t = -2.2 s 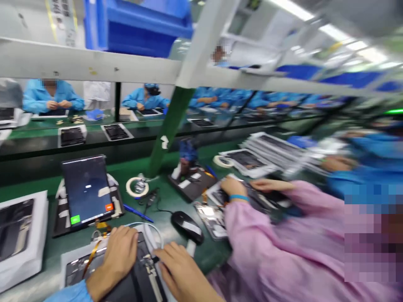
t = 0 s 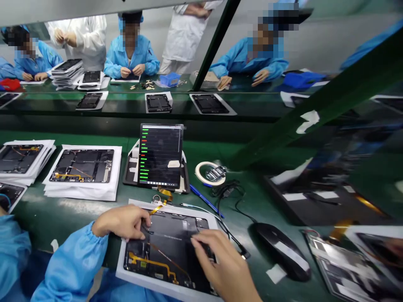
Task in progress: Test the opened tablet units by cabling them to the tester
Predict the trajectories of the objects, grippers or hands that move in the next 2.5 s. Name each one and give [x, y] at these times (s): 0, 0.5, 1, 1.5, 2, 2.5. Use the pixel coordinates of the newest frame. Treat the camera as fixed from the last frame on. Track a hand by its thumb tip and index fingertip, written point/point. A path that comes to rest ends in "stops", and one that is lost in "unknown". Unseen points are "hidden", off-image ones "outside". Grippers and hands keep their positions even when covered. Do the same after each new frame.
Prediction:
blue pen: [206, 200] [206, 200] [206, 200] [206, 200] [228, 199] [231, 219]
left hand: [144, 235]/[149, 228] [138, 235]/[144, 237] [140, 233]/[143, 235] [151, 235]/[148, 225] [180, 248]/[183, 224] [181, 244]/[181, 222]
right hand: [196, 244]/[193, 242] [151, 237]/[147, 240] [148, 239]/[150, 240] [190, 206]/[191, 206] [209, 200]/[208, 201] [205, 213]/[213, 223]

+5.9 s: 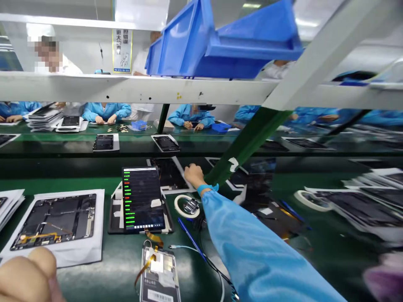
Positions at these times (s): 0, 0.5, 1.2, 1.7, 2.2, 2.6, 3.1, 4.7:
opened tablet on white foam sheet: [169, 174] [110, 186] stops
opened tablet on white foam sheet: [57, 221] [57, 221] [57, 221] [57, 221] [57, 221] [57, 221] [65, 230] [58, 228]
right hand: [183, 166]/[186, 167] [188, 175]/[188, 181] [133, 211]/[139, 217] [186, 197]/[201, 202] [185, 202]/[191, 202] [139, 222]/[144, 228] [98, 224]/[102, 229] [81, 233]/[92, 217]

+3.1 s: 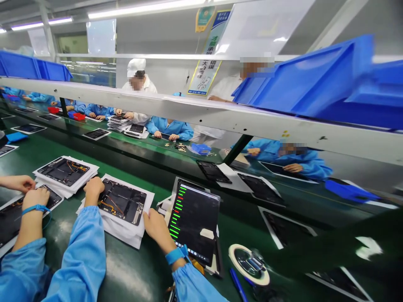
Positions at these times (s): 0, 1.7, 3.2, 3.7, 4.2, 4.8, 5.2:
opened tablet on white foam sheet: [121, 201] [118, 197] hidden outside stops
orange flex ribbon cable: hidden hidden [182, 261] [183, 277] [183, 282] [183, 285] [184, 286]
left hand: [99, 186]/[98, 184] [100, 180]/[99, 177] [182, 268]/[179, 269] [176, 293]/[180, 301] outside outside outside
right hand: [145, 212]/[146, 218] [134, 210]/[143, 203] unknown

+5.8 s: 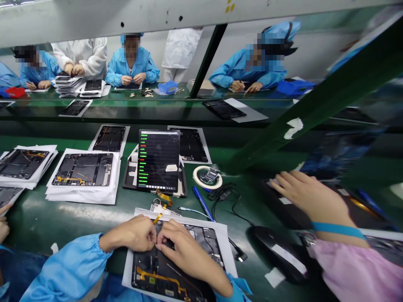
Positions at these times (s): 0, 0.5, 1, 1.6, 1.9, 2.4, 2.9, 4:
opened tablet on white foam sheet: [176, 261] [176, 261] [176, 261] [176, 261] [176, 261] [176, 261] [189, 249] [190, 248]
white charging cable: [197, 212] [197, 212] [197, 212] [197, 212] [197, 212] [216, 220] [238, 228] [249, 258]
orange flex ribbon cable: [157, 219] [157, 219] [157, 219] [156, 218] [155, 214] [151, 211] stops
left hand: [151, 245]/[154, 249] [150, 246]/[154, 250] [147, 248]/[155, 252] [155, 251]/[154, 250] [155, 244]/[154, 244] [191, 224]/[194, 223] [193, 211]/[193, 217] [195, 211]/[199, 213]
right hand: [160, 246]/[161, 247] [160, 245]/[160, 248] [164, 222]/[162, 223] [155, 184]/[153, 174] [198, 191]/[194, 191] [185, 198]/[185, 202] [230, 226]/[223, 226] [238, 254]/[229, 252]

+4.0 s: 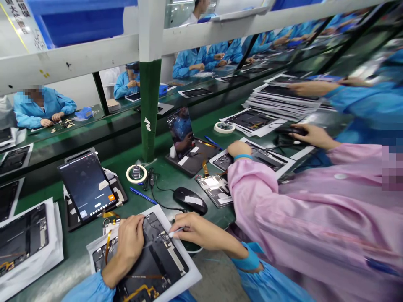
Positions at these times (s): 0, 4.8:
opened tablet on white foam sheet: [140, 262] [132, 264]
white charging cable: [176, 234] [156, 212]
left hand: [140, 220]/[145, 218] [109, 216]/[97, 201]

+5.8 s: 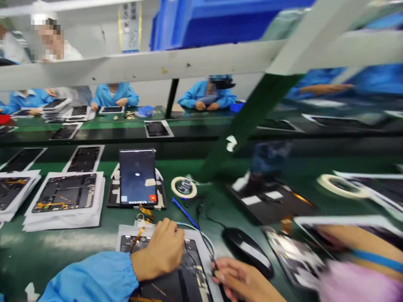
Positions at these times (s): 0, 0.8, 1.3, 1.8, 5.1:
opened tablet on white foam sheet: [167, 270] [169, 271] [163, 254] [167, 271] [166, 258]
left hand: [180, 241]/[180, 240] [179, 232]/[177, 237] [178, 241]/[178, 245] [178, 235]/[178, 242] [180, 246]/[179, 249]
right hand: [215, 272]/[210, 272] [214, 260]/[211, 266] unknown

